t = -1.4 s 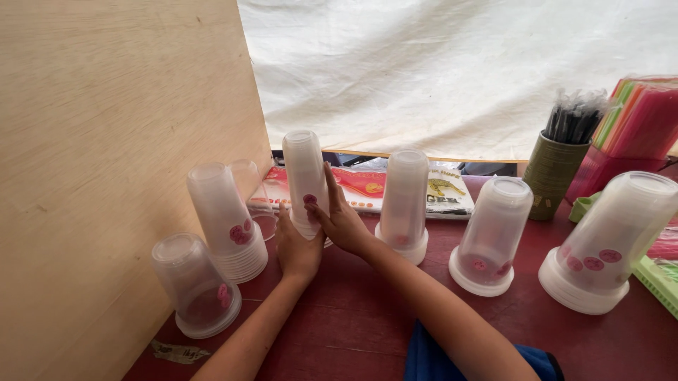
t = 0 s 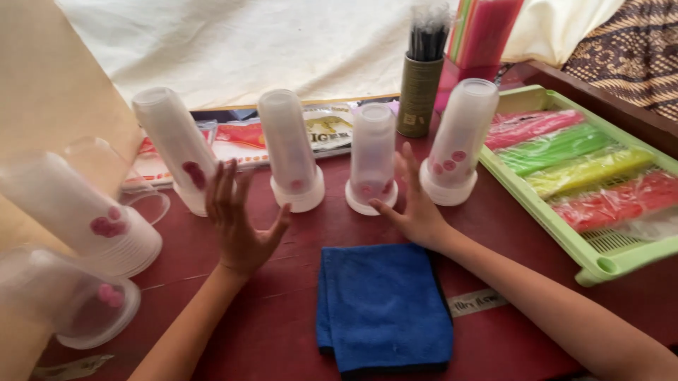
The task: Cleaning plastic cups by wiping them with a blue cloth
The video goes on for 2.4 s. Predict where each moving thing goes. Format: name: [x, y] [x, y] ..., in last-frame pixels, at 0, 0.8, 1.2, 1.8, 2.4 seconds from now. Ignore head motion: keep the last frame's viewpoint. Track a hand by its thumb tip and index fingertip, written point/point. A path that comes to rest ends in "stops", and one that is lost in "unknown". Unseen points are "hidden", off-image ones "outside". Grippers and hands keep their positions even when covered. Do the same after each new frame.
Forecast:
stack of clear plastic cups with pink stickers: [373, 159] [385, 172] [380, 176] [384, 186] [384, 185]
left hand: [287, 199]/[246, 166] [385, 231]/[343, 166] [378, 230]/[339, 173] [368, 222]/[335, 178] [350, 206]/[335, 177]
right hand: [367, 202]/[397, 146] [379, 194]/[377, 191] [383, 187]/[376, 185] [388, 181]/[379, 172] [390, 180]/[382, 169]

